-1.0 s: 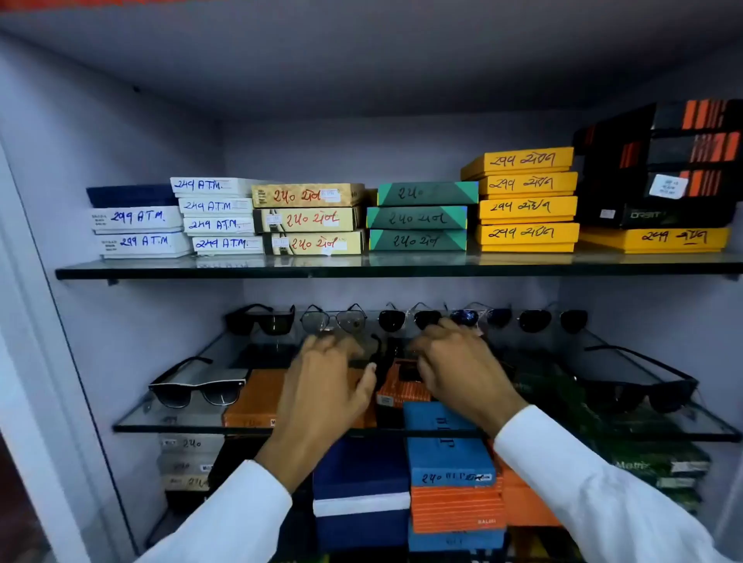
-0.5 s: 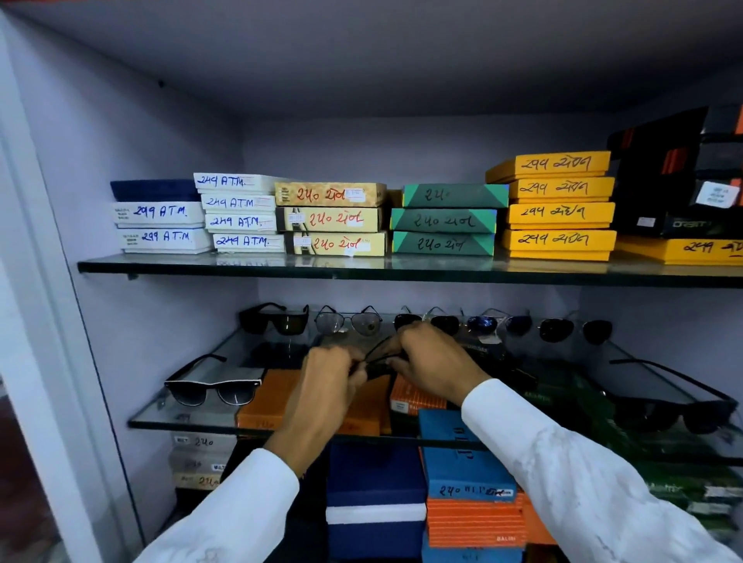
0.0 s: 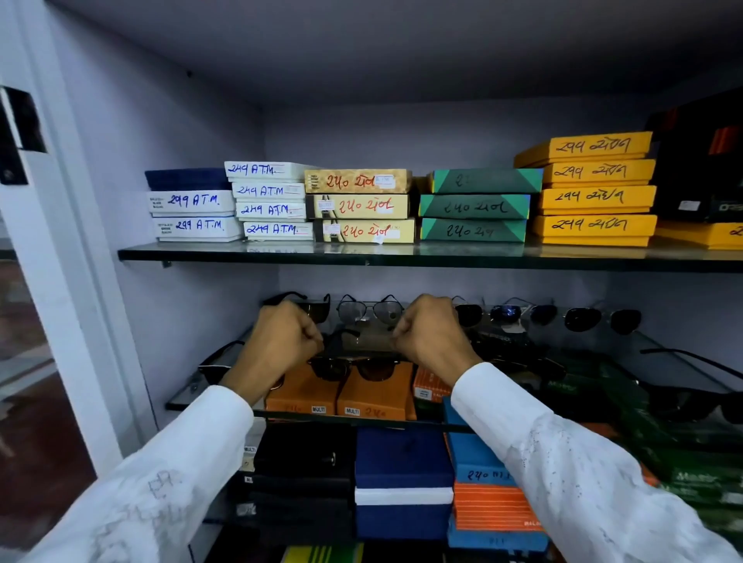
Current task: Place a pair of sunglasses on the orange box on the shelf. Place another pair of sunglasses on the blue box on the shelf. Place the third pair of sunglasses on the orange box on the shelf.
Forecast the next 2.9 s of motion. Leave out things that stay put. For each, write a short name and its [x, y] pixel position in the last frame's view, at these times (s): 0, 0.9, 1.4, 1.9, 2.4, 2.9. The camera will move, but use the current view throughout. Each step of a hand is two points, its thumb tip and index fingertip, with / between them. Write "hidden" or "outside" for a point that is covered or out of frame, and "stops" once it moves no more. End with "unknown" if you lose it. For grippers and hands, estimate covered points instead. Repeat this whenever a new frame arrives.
brown-tinted sunglasses: hidden [484, 367] [467, 371] [447, 384] [455, 383] [455, 383]
black sunglasses: hidden hidden hidden hidden [515, 347] [533, 336]
left hand: [316, 343]/[320, 344] [468, 365]/[464, 358] [426, 348]/[430, 345] [410, 357]/[414, 358] [464, 328]/[455, 334] [513, 320]/[500, 312]
right hand: [396, 338]/[395, 338] [506, 365]/[492, 350] [499, 341]/[499, 323] [488, 358]/[484, 358] [540, 356]/[535, 347] [556, 333]/[550, 319]

